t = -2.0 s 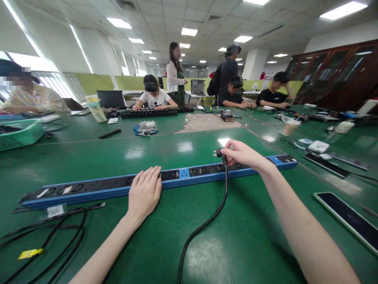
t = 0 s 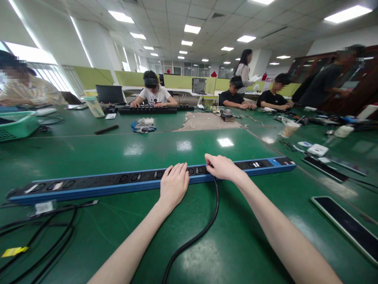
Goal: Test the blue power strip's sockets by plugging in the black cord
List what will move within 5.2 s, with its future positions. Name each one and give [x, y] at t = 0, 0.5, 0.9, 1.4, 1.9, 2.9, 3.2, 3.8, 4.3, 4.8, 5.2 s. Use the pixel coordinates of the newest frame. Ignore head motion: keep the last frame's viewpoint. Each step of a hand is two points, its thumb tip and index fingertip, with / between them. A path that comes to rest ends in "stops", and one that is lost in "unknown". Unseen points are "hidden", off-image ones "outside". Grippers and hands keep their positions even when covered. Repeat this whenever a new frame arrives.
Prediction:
black power cord with plug: [207, 228] [206, 226] [207, 226] [220, 213] [231, 218] [221, 189] [212, 189] stops
right hand: [209, 166]/[208, 165] [209, 164]/[208, 163] [209, 163]/[208, 162] [225, 143]/[226, 143] [234, 157]/[233, 156] [240, 138]/[246, 143] [231, 151]/[233, 150] [228, 154]/[230, 151] [227, 156]/[228, 154] [226, 157]/[234, 163] [225, 158]/[229, 160]

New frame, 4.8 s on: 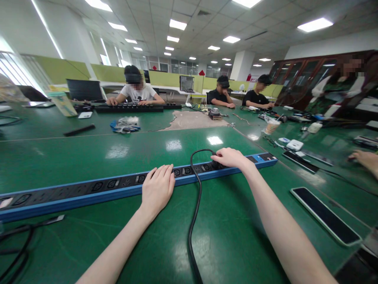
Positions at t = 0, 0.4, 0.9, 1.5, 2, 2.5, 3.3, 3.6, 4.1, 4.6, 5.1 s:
black power cord with plug: [200, 191] [199, 192] [199, 192] [199, 192] [199, 191] [198, 190] [199, 191] [205, 186] [205, 190] [192, 193] [192, 194]
right hand: [212, 157]/[221, 162] [212, 157]/[216, 159] [212, 160]/[218, 163] [213, 160]/[218, 161] [213, 160]/[217, 162] [213, 160]/[218, 161] [214, 159]/[217, 161] [218, 145]/[221, 149] [225, 151]/[231, 155] [216, 157]/[219, 159] [216, 158]/[218, 161]

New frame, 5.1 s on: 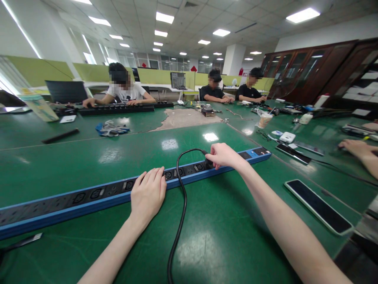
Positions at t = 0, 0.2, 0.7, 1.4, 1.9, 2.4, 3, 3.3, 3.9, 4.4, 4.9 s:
black power cord with plug: [185, 196] [186, 197] [197, 192] [196, 193] [191, 195] [194, 195] [194, 196] [194, 196] [194, 198] [193, 196] [192, 193]
right hand: [208, 157]/[211, 160] [208, 156]/[211, 160] [217, 151]/[220, 153] [214, 155]/[218, 157] [207, 156]/[211, 162] [208, 155]/[214, 158] [206, 156]/[211, 159] [205, 158]/[211, 161] [205, 158]/[211, 161] [206, 157]/[212, 161] [214, 145]/[216, 148]

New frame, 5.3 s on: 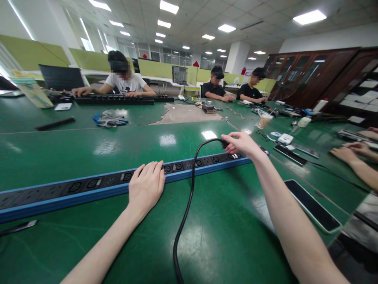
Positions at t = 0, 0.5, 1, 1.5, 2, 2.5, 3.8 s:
black power cord with plug: [192, 191] [198, 195] [202, 194] [201, 197] [201, 196] [198, 200] [199, 201]
right hand: [221, 136]/[224, 142] [231, 132]/[235, 132] [239, 147]/[238, 144] [228, 154]/[229, 152] [229, 154]/[229, 152] [225, 156]/[228, 153] [224, 157]/[229, 159]

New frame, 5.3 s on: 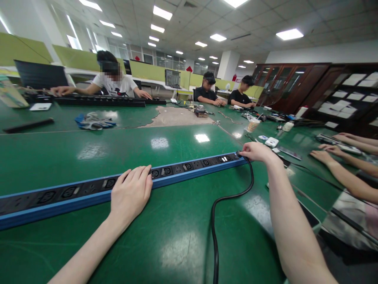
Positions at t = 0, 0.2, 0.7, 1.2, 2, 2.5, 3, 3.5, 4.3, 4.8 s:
black power cord with plug: hidden [222, 199] [222, 199] [221, 200] [223, 200] [223, 200] [222, 200] [224, 200] [233, 200] [233, 199]

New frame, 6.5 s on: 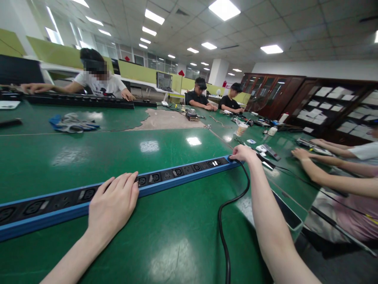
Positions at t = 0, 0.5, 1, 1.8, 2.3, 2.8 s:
black power cord with plug: [224, 204] [224, 205] [225, 206] [225, 205] [225, 205] [213, 207]
right hand: [231, 158]/[234, 156] [231, 158]/[235, 157] [230, 158]/[235, 157] [231, 159]/[235, 157] [232, 157]/[235, 156] [235, 146]/[236, 148]

